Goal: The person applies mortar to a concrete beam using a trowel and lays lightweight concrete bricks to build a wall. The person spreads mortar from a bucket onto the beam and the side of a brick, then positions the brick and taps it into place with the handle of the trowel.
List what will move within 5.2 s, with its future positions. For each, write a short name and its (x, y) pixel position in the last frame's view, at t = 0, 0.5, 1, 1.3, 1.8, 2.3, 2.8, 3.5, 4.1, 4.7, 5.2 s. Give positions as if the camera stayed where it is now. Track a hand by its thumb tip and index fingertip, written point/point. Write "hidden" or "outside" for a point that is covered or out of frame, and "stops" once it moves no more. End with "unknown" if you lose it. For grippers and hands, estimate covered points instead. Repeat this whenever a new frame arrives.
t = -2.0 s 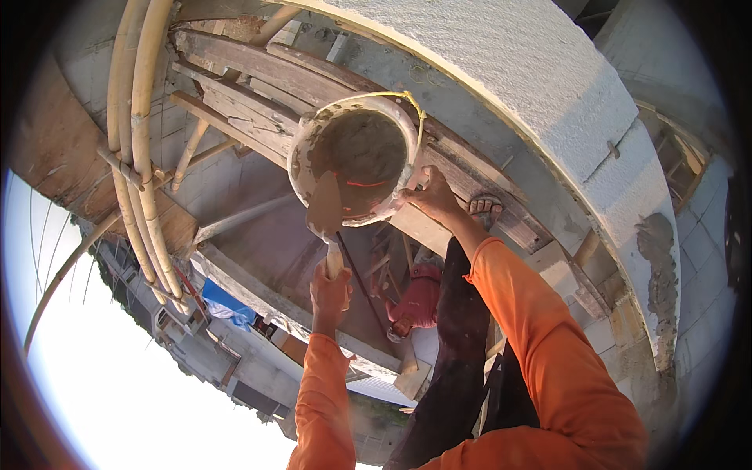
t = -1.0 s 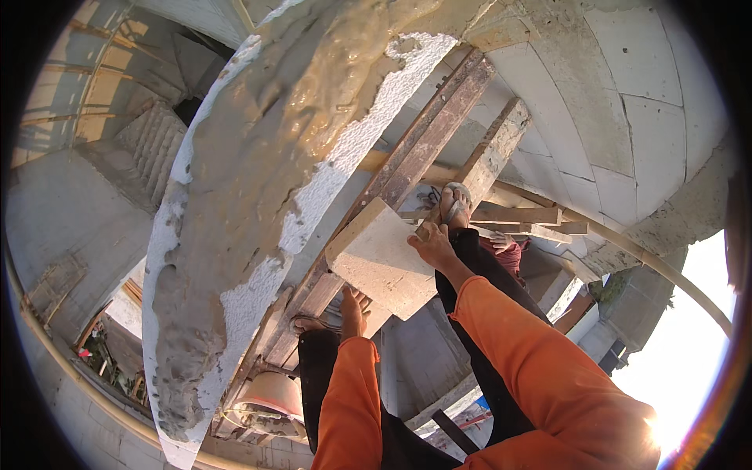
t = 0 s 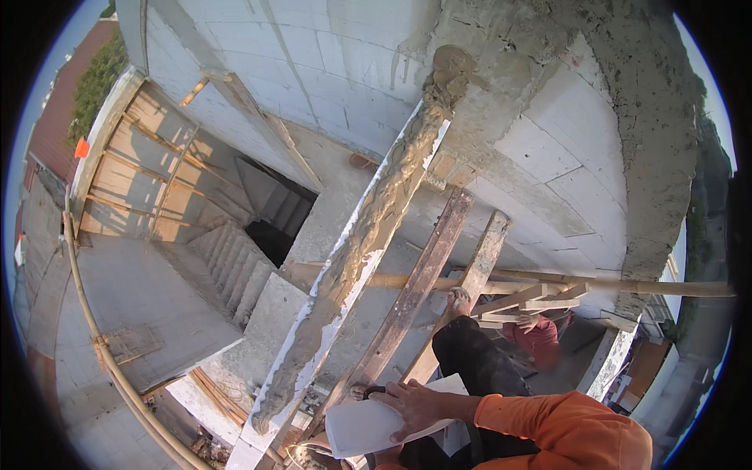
white lightweight concrete brick: (394, 417) (417, 441) (509, 419) (491, 428) (467, 436) (485, 395) (555, 333) (565, 282) (404, 189) (417, 135) (421, 123)
left hand: (394, 395)/(399, 391) (417, 463)/(413, 447) outside/(423, 437) outside/(415, 440) outside/(413, 458) outside/(466, 411) (526, 432)/(532, 346) (552, 350)/(551, 262) (416, 231)/(392, 162) (423, 158)/(402, 109) (434, 146)/(410, 102)
right hand: (395, 430)/(377, 394) (445, 467)/(406, 423) (486, 463)/(440, 458) outside outside (510, 425)/(492, 382) (583, 357)/(566, 309) (595, 318)/(573, 263) (578, 346)/(579, 322) (564, 414)/(569, 403) (558, 417)/(562, 408)

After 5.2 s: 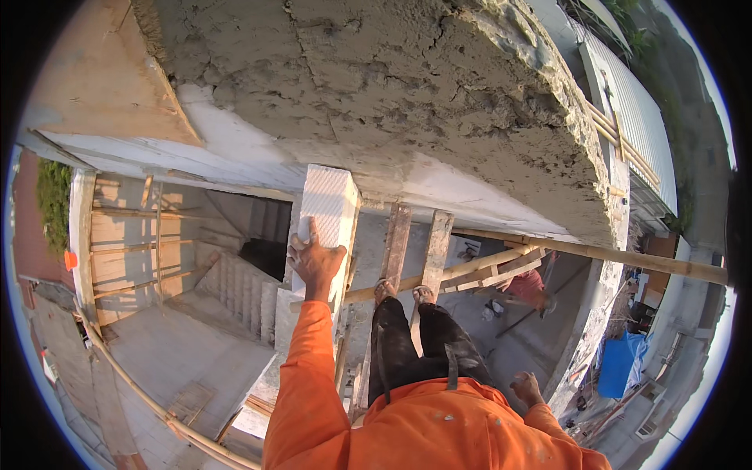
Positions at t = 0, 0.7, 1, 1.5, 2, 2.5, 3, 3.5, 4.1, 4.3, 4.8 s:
left hand: (338, 251)/(310, 221) (339, 251)/(313, 218) (337, 250)/(311, 216) (339, 249)/(311, 217) (342, 246)/(315, 213) (343, 247)/(317, 212) (370, 311)/(357, 294) (356, 359)/(351, 358) (301, 276)/(285, 261) (299, 266)/(282, 247) (296, 261)/(277, 242)
right hand: (511, 387)/(516, 377) (516, 363)/(517, 354) (512, 354)/(514, 342) (507, 355)/(510, 343) (509, 327)/(508, 323) (506, 331)/(505, 327) (493, 324)/(493, 318) (482, 316)/(482, 306) (497, 324)/(499, 315) (494, 336)/(496, 329) (481, 338)/(482, 331)

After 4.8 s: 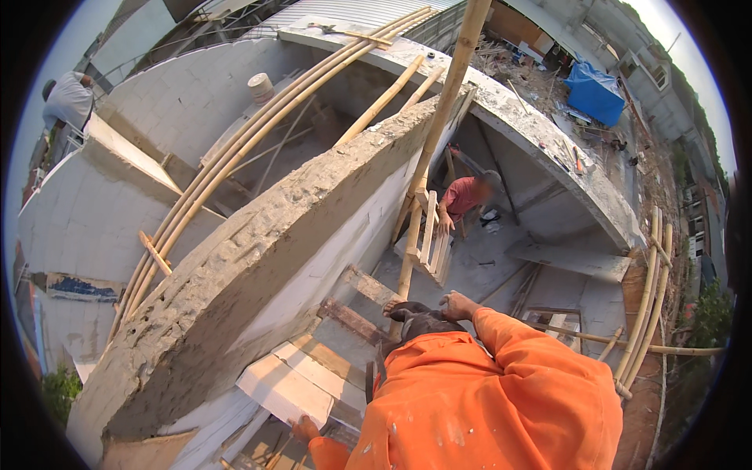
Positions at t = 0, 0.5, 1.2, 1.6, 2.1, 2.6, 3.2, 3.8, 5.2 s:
left hand: (304, 418)/(287, 421) (306, 417)/(288, 420) (307, 413)/(290, 416) (307, 416)/(292, 419) (181, 428)/(148, 424) (160, 437)/(122, 420) stops
right hand: (441, 314)/(441, 306) (436, 310)/(434, 301) (436, 306)/(434, 299) (432, 303)/(429, 295) (435, 295)/(431, 291) (438, 294)/(436, 288) (438, 297)/(436, 292) (439, 301)/(436, 297) (335, 305)/(334, 298)

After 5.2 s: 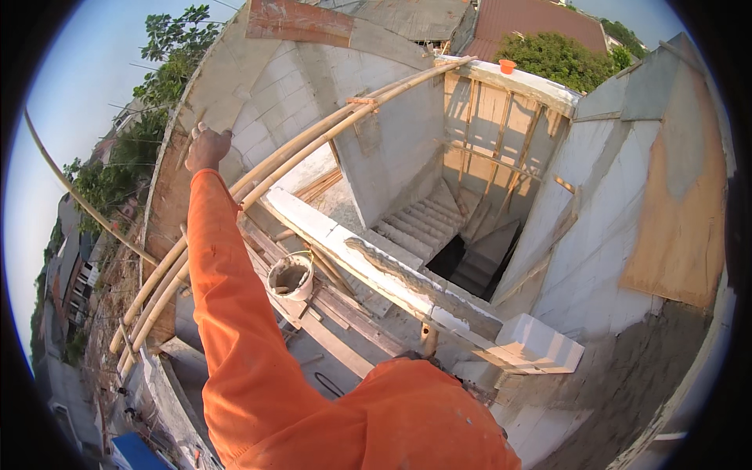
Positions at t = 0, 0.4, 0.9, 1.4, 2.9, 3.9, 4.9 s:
metal hammer: (310, 298) (310, 298) (310, 298) (310, 298) (310, 298) (310, 298) (323, 313)
left hand: (230, 133)/(205, 123) (417, 270)/(412, 253) (463, 280)/(463, 270) (446, 345)/(447, 337) (308, 413)/(306, 408) (315, 325)/(313, 324) (308, 335)/(305, 337)
right hand: (489, 430)/(490, 435) (463, 432)/(464, 431) (401, 428)/(405, 424) (434, 434)/(436, 432) (524, 329)/(541, 315) (578, 350)/(592, 348) (563, 345)/(575, 346)

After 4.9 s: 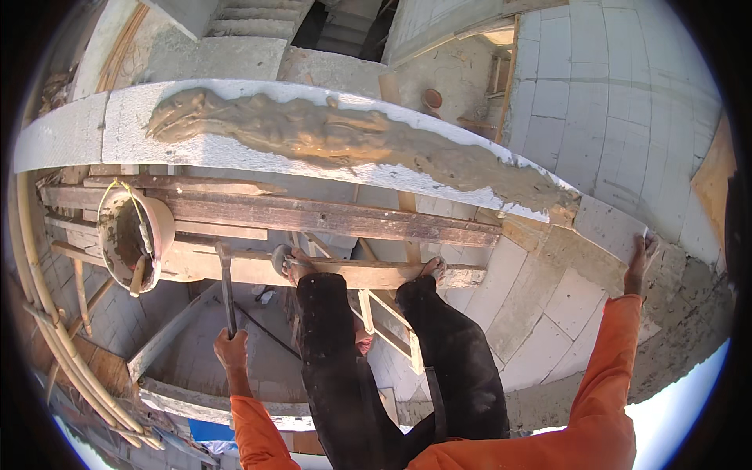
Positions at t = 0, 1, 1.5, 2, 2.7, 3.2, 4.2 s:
white lightweight concrete brick: (613, 231) (612, 229) (611, 233) (614, 230) (603, 218) stops
metal hammer: (227, 288) (590, 279) (599, 269) (606, 258) (654, 235) (654, 233) (651, 239)
left hand: (239, 333)/(239, 337) (553, 271)/(558, 285) (563, 260)/(567, 277) (573, 254)/(568, 274) (647, 251)/(635, 234) stops
right hand: (639, 235)/(646, 233) (630, 215)/(627, 211) (630, 217)/(625, 216) (632, 217)/(633, 208) (620, 230)/(600, 242) stops

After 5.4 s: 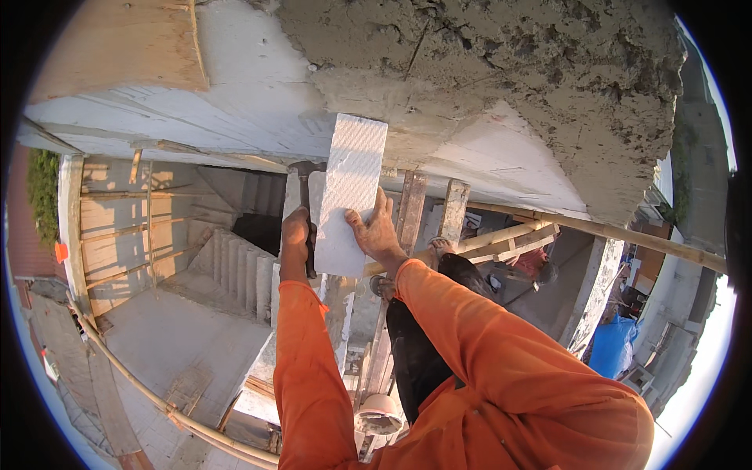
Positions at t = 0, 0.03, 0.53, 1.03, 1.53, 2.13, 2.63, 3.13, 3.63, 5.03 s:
metal hammer: (305, 209) (303, 208) (301, 205) (307, 205) (294, 194) (327, 189) (330, 192) (283, 200) (302, 227) (297, 295)
left hand: (303, 209)/(310, 217) (304, 209)/(311, 217) (299, 207)/(307, 213) (308, 209)/(317, 214) (299, 212)/(293, 208) (324, 224)/(311, 203) (331, 225)/(317, 208) (285, 222)/(294, 226) (303, 217)/(314, 214) (313, 313)/(311, 308)
right hand: (347, 214)/(381, 188) (345, 213)/(379, 189) (344, 216)/(380, 190) (343, 215)/(381, 187) (344, 214)/(382, 186) (346, 213)/(383, 185) (345, 213)/(384, 183) (323, 211)/(320, 167) (315, 194)/(309, 162) (319, 179)/(314, 153)

